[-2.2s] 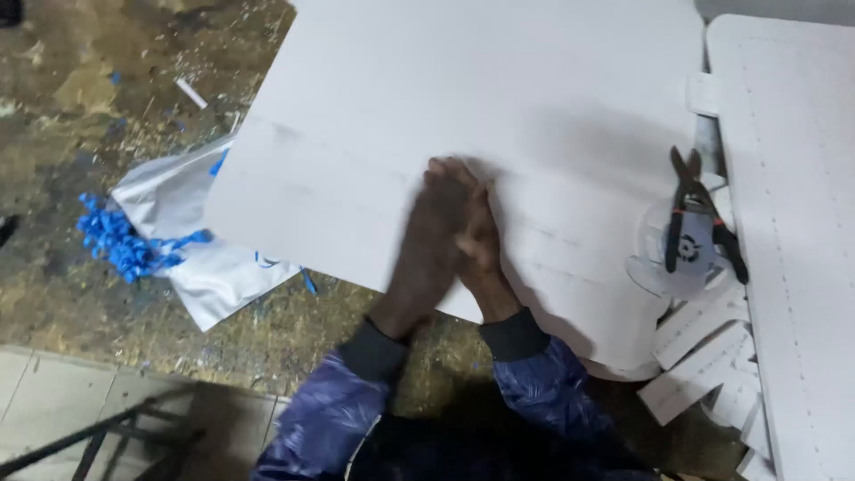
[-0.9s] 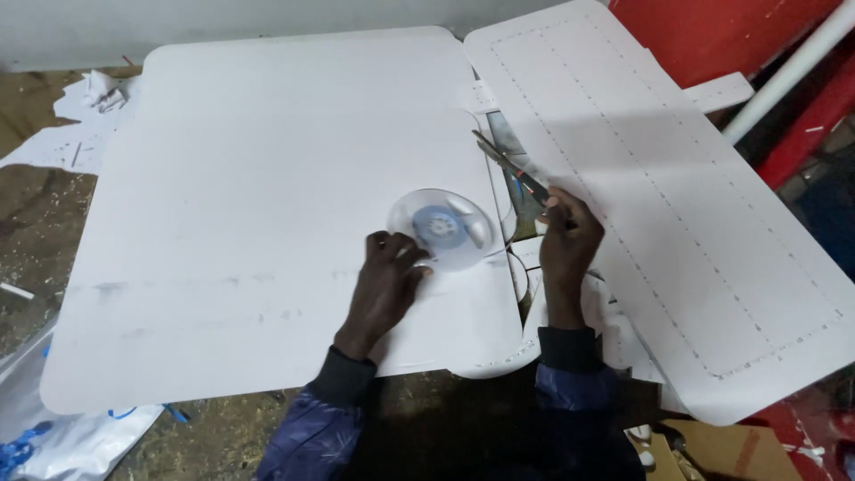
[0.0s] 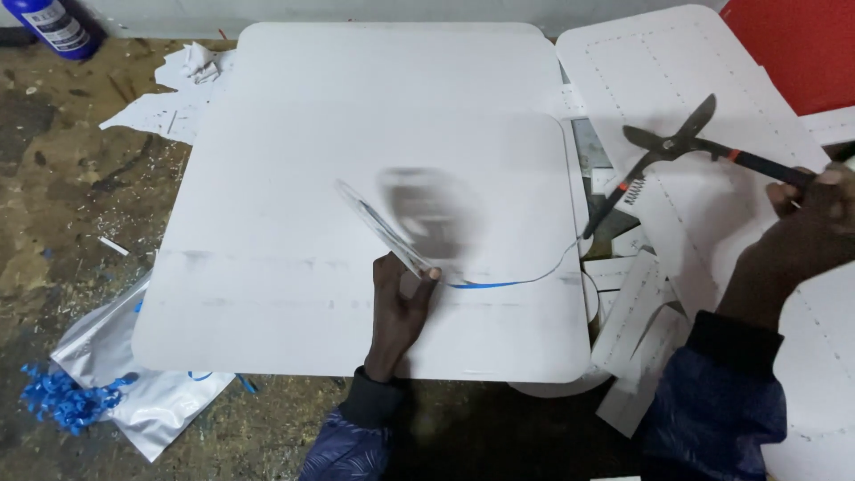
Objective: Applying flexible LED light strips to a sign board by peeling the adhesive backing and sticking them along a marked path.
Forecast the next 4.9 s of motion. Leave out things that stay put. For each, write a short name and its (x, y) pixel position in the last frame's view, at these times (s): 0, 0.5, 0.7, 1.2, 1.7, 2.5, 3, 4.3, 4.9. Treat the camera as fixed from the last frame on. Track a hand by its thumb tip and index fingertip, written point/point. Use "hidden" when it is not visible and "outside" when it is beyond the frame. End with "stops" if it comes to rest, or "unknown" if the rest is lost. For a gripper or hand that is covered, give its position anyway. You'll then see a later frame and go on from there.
translucent plastic reel: (385, 228) (464, 231) (499, 233) (516, 224) (548, 306) (534, 284) (431, 314) (380, 253) (371, 261)
black and orange tin snips: (681, 154) (661, 187) stops
LED strip with blue backing: (501, 283) (526, 303) (514, 305) (465, 303) (400, 258) (427, 277) (563, 267) (570, 260) (572, 255)
left hand: (433, 273)/(426, 275) (480, 271)/(477, 278) (500, 299)/(489, 282) (429, 284)/(437, 291) (361, 215)/(366, 229) (484, 295)/(462, 288) (413, 304)/(396, 275) (349, 260)/(363, 235) (343, 268)/(349, 242)
right hand: (825, 170)/(822, 180) (577, 262)/(563, 248) (524, 252)/(536, 216) (543, 252)/(541, 251) (577, 261)/(563, 278) (570, 289)/(522, 288) (731, 216)/(752, 226) (651, 238)/(687, 200) (652, 202)/(646, 195)

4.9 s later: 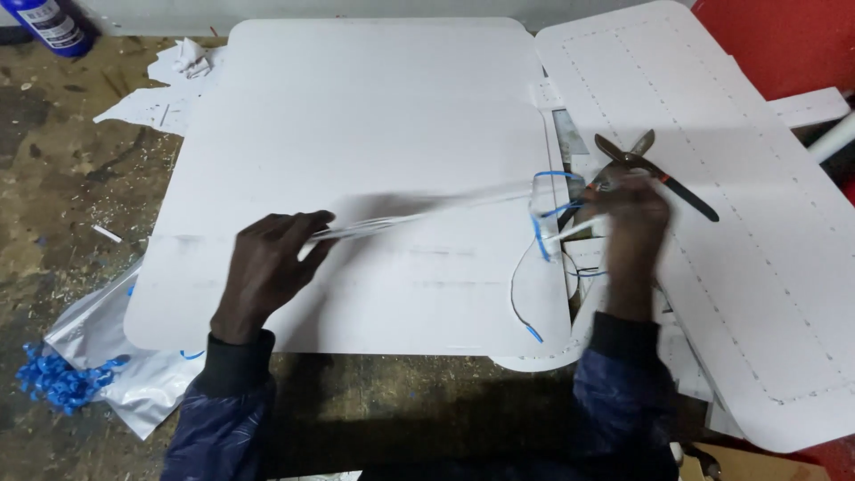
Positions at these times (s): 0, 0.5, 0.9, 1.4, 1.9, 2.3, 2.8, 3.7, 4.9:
translucent plastic reel: (354, 230) (384, 244) (341, 230) (391, 236) (349, 222) (401, 240) (363, 235) (354, 230) (388, 271)
LED strip with blue backing: (548, 227) (603, 257) (565, 239) (599, 259) (594, 254) (592, 247) (590, 241) (605, 235) (618, 234)
left hand: (329, 243)/(335, 216) (370, 254)/(383, 232) (305, 246)/(315, 226) (368, 252)/(379, 240) (318, 235)/(335, 221) (382, 251)/(395, 234) (338, 246)/(348, 216) (334, 235)/(340, 204) (375, 275)/(389, 252)
right hand: (623, 178)/(618, 173) (411, 266)/(403, 253) (604, 199)/(599, 204) (419, 269)/(423, 219) (638, 246)/(646, 195) (436, 259)/(433, 225) (727, 189)/(724, 178) (790, 212)/(789, 199) (501, 274)/(524, 228)

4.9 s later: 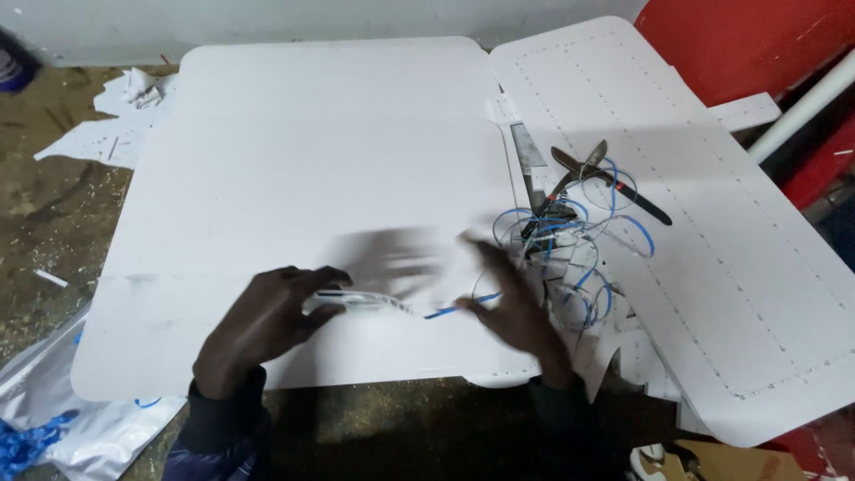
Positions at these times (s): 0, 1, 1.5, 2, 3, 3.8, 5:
translucent plastic reel: (354, 298) (529, 108) (578, 55) stops
LED strip with blue backing: (568, 247) (561, 241) (556, 262) (538, 282) (512, 286) (533, 269) (707, 307)
smudged white sign board: (310, 247) (310, 247) (310, 247) (310, 247) (310, 247) (303, 243) (426, 218)
left hand: (333, 308)/(346, 283) (489, 335)/(494, 326) (464, 337)/(471, 331) (410, 357)/(410, 358) (325, 324)/(316, 315) (375, 377)/(378, 344) (449, 354)/(452, 326)
right hand: (462, 294)/(480, 247) (511, 301)/(501, 285) (465, 342)/(462, 319) (432, 333)/(428, 338) (340, 333)/(335, 308) (531, 292)/(529, 289) (798, 300)/(820, 308)

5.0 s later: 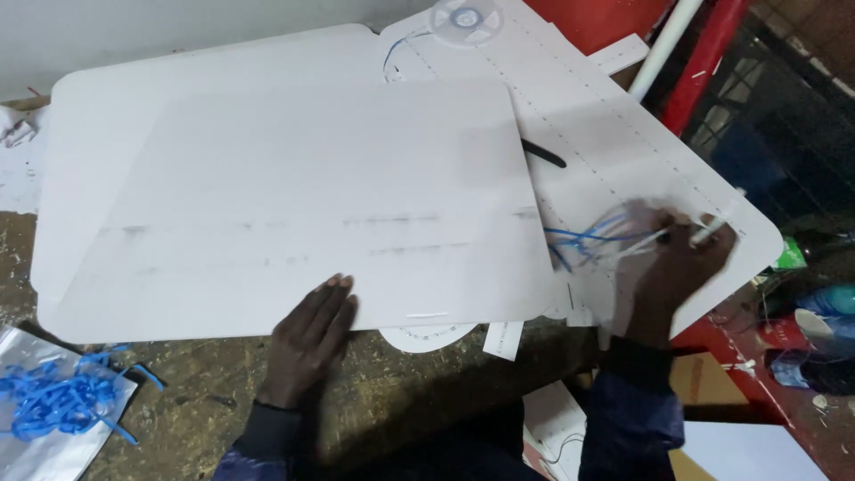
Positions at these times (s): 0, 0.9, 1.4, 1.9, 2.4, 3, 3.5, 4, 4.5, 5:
LED strip with blue backing: (601, 238) (519, 199) (523, 159) (516, 166) (468, 178) (434, 175) (408, 187) (419, 186) stops
smudged white sign board: (321, 200) (294, 171) (312, 185) (337, 191) (324, 193) stops
left hand: (366, 327)/(355, 298) (273, 295)/(273, 264) (364, 302)/(351, 275) (414, 302)/(410, 282) (304, 306)/(301, 297) (173, 340)/(150, 330) (196, 342)/(183, 337) (194, 339)/(183, 336) (195, 339)/(184, 335) (202, 338)/(189, 333)
right hand: (671, 215)/(687, 218) (518, 168)/(520, 166) (468, 178)/(466, 147) (406, 253)/(401, 253) (322, 305)/(317, 310) (274, 320)/(278, 322) (261, 335)/(274, 335) stops

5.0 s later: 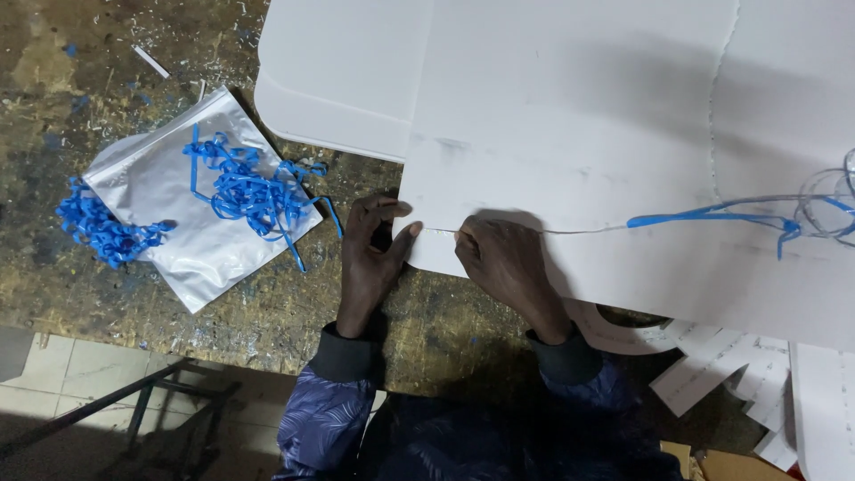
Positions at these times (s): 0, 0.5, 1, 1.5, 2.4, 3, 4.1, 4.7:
LED strip with blue backing: (795, 214) (796, 213) (796, 214) (796, 214) (796, 212) (792, 212) outside outside
left hand: (415, 225)/(405, 213) (412, 222)/(405, 212) (414, 224)/(405, 215) (426, 223)/(411, 213) (436, 225)/(413, 212) stops
right hand: (463, 245)/(475, 256) (461, 244)/(472, 255) (465, 245)/(476, 255) (465, 246)/(476, 255) (468, 246)/(475, 254) (466, 247)/(475, 256) (504, 256)/(507, 252) (572, 252)/(572, 248)

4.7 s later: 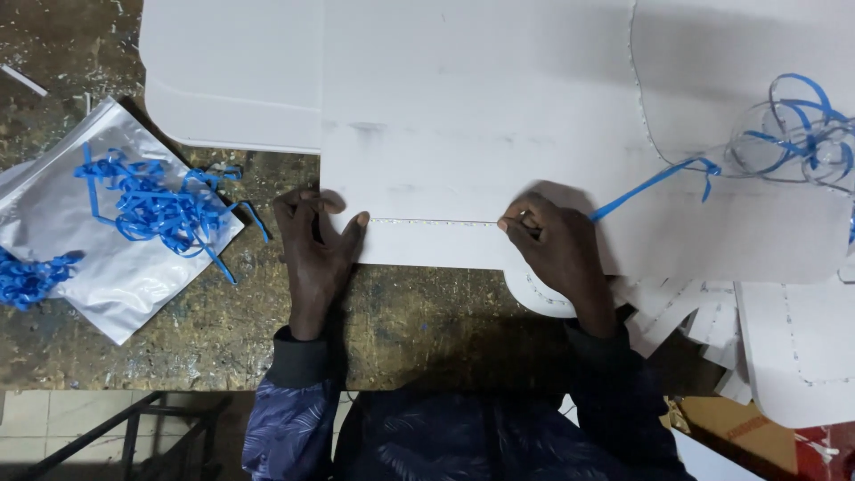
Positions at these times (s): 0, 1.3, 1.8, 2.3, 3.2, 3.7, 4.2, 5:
LED strip with blue backing: (778, 140) (790, 144) (797, 152) (818, 148) (711, 236) (719, 267) (706, 252) (718, 253)
smudged white sign board: (574, 107) (574, 107) (574, 107) (574, 107) (468, 103) (464, 112) stops
left hand: (362, 213)/(333, 215) (491, 280)/(479, 222) (415, 269)/(396, 221) (488, 272)/(497, 251) (408, 258)/(378, 197) (414, 254)/(361, 188) (413, 255)/(359, 187) (430, 266)/(391, 197)
right hand: (506, 224)/(506, 219) (508, 223)/(510, 222) (510, 228)/(509, 225) (509, 223)/(515, 220) (659, 272)/(656, 268) (476, 230)/(479, 213) (470, 231)/(473, 223) (548, 258)/(552, 257)

